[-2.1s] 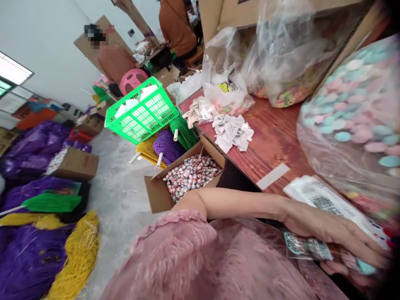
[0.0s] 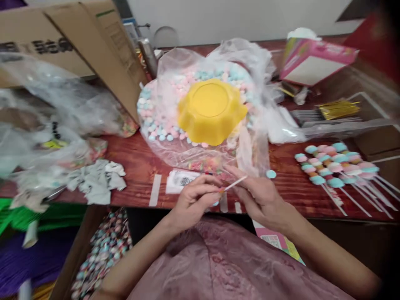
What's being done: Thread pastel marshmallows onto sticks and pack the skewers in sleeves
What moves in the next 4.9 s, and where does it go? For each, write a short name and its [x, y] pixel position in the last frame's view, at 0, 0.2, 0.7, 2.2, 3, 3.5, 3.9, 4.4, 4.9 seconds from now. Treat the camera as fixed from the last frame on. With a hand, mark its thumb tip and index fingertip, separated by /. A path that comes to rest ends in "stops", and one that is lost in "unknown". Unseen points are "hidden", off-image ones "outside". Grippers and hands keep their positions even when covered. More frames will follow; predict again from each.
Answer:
sleeved marshmallow skewer: [217, 195] [205, 195] [193, 195] [198, 194] [181, 236] [186, 197] [190, 169] [182, 190] [145, 216]
gold twist tie: hidden hidden hidden [197, 189] [204, 241] [190, 215] [180, 197] [187, 175] [154, 218]
left hand: [218, 196]/[224, 198] [209, 194]/[216, 195] [192, 193]/[198, 194] [195, 192]/[198, 201] [197, 246]/[204, 241] [184, 202]/[184, 201] [188, 174]/[196, 171] [188, 190]/[195, 184] [134, 222]/[148, 217]
right hand: [244, 186]/[227, 169] [213, 195]/[205, 168] [205, 199]/[203, 205] [198, 195]/[202, 197] [210, 233]/[198, 236] [199, 193]/[201, 197] [184, 187]/[189, 196] [192, 176]/[189, 180] [166, 214]/[168, 213]

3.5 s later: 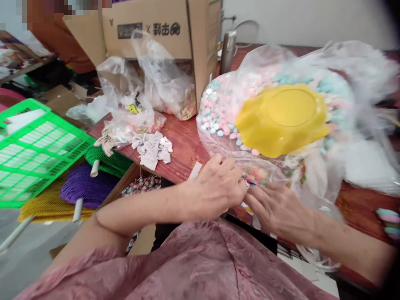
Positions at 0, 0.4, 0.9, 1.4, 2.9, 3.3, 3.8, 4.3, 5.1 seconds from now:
sleeved marshmallow skewer: [240, 194] [253, 169] [235, 185] [191, 192] hidden hidden hidden hidden hidden
pastel marshmallow skewer: hidden hidden hidden hidden [337, 217] [283, 200] [285, 201] [273, 203] [254, 202]
printed clear plastic sleeve: hidden hidden hidden hidden [243, 188] [237, 182] [240, 186] [240, 188] [242, 200]
gold twist tie: [240, 212] [233, 191] [245, 173] [198, 198] hidden hidden hidden hidden hidden
left hand: [235, 197]/[234, 196] [251, 173]/[255, 174] [246, 188]/[249, 185] [179, 193]/[190, 194] [240, 185]/[238, 190] [233, 188]/[236, 190] [238, 187]/[234, 189] [238, 190]/[239, 193] [254, 213]/[240, 204]
right hand: [254, 196]/[249, 201] [242, 183]/[243, 195] [250, 177]/[245, 179] [215, 200]/[212, 200] [362, 247]/[356, 236] [314, 227]/[307, 221] [322, 224]/[314, 218] [317, 223]/[301, 219] [281, 214]/[270, 212]

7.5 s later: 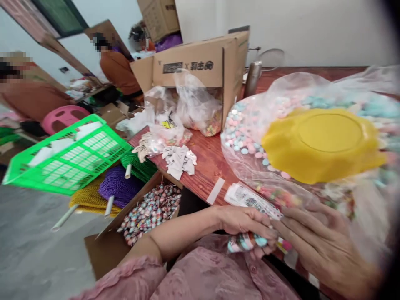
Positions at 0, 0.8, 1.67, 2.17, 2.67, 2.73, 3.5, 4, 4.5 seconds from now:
pastel marshmallow skewer: [251, 241] [288, 239] [268, 235] [263, 234] [248, 211] [246, 208] [243, 213] [249, 214] [269, 217]
printed clear plastic sleeve: [250, 242] [289, 238] [267, 237] [261, 235] [246, 213] [245, 211] [243, 213] [249, 214] [271, 217]
gold twist tie: hidden hidden outside [357, 232] [279, 201] [276, 198] [274, 198] [254, 205] [269, 209]
left hand: [278, 237]/[268, 243] [293, 252]/[282, 260] [292, 225]/[281, 230] [293, 229]/[287, 231] unknown
right hand: [288, 235]/[271, 232] [308, 254]/[298, 259] outside [299, 228]/[289, 231] [294, 215]/[288, 214] [296, 216]/[287, 214] [273, 210]/[267, 212] [262, 210]/[257, 202] [268, 219]/[270, 225]

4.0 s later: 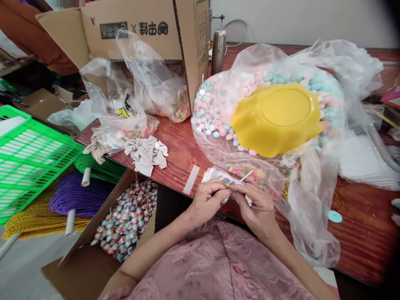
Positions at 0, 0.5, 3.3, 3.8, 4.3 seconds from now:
pastel marshmallow skewer: [224, 198] [242, 198] hidden hidden hidden
printed clear plastic sleeve: [224, 198] [244, 197] hidden hidden hidden
gold twist tie: [229, 188] [241, 190] hidden hidden hidden
left hand: [233, 190]/[232, 199] [250, 196]/[245, 210] [234, 197]/[251, 198] [242, 191]/[246, 193] [238, 187]/[237, 194]
right hand: [236, 192]/[231, 186] [242, 199]/[244, 204] outside unknown

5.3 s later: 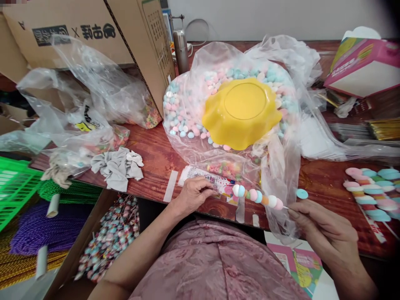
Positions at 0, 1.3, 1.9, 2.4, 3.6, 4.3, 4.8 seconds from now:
pastel marshmallow skewer: [253, 196] [233, 204] [235, 204] [232, 205] [225, 183] [206, 177] [202, 182]
printed clear plastic sleeve: [214, 185] [215, 197] [218, 200] [217, 198] [201, 155] [178, 159] [178, 160]
left hand: [216, 190]/[214, 193] [211, 195]/[214, 196] [217, 206]/[219, 204] [214, 200]/[217, 195] [191, 168]/[208, 161] [188, 142]/[192, 158] [183, 148]/[193, 161]
right hand: [292, 213]/[287, 214] [273, 222]/[261, 217] [277, 216]/[261, 212] [269, 216]/[258, 216] [249, 203]/[243, 200] [233, 199]/[220, 188] [231, 207]/[216, 197]

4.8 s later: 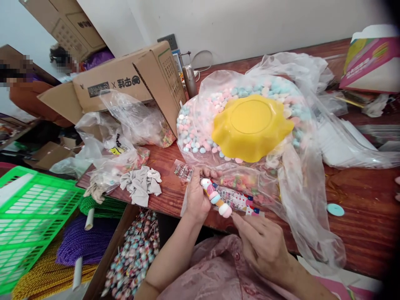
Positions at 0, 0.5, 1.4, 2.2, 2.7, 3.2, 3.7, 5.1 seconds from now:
pastel marshmallow skewer: [216, 197] [224, 200] [216, 197] [213, 185] [240, 185] hidden hidden [255, 204]
printed clear plastic sleeve: [191, 177] [199, 186] [206, 191] [211, 183] [239, 182] hidden hidden [254, 205]
left hand: [196, 164]/[205, 177] [208, 177]/[212, 186] [202, 174]/[205, 182] [235, 194]/[242, 201] [247, 213]/[247, 237] [237, 226]/[237, 233] [242, 216]/[234, 229] [252, 224]/[246, 230]
right hand: [247, 225]/[230, 213] [248, 211]/[241, 210] [239, 212]/[232, 208] [236, 205]/[232, 213] [257, 211]/[239, 204] [245, 224]/[253, 234] [247, 216]/[239, 213] [332, 184]/[331, 190]

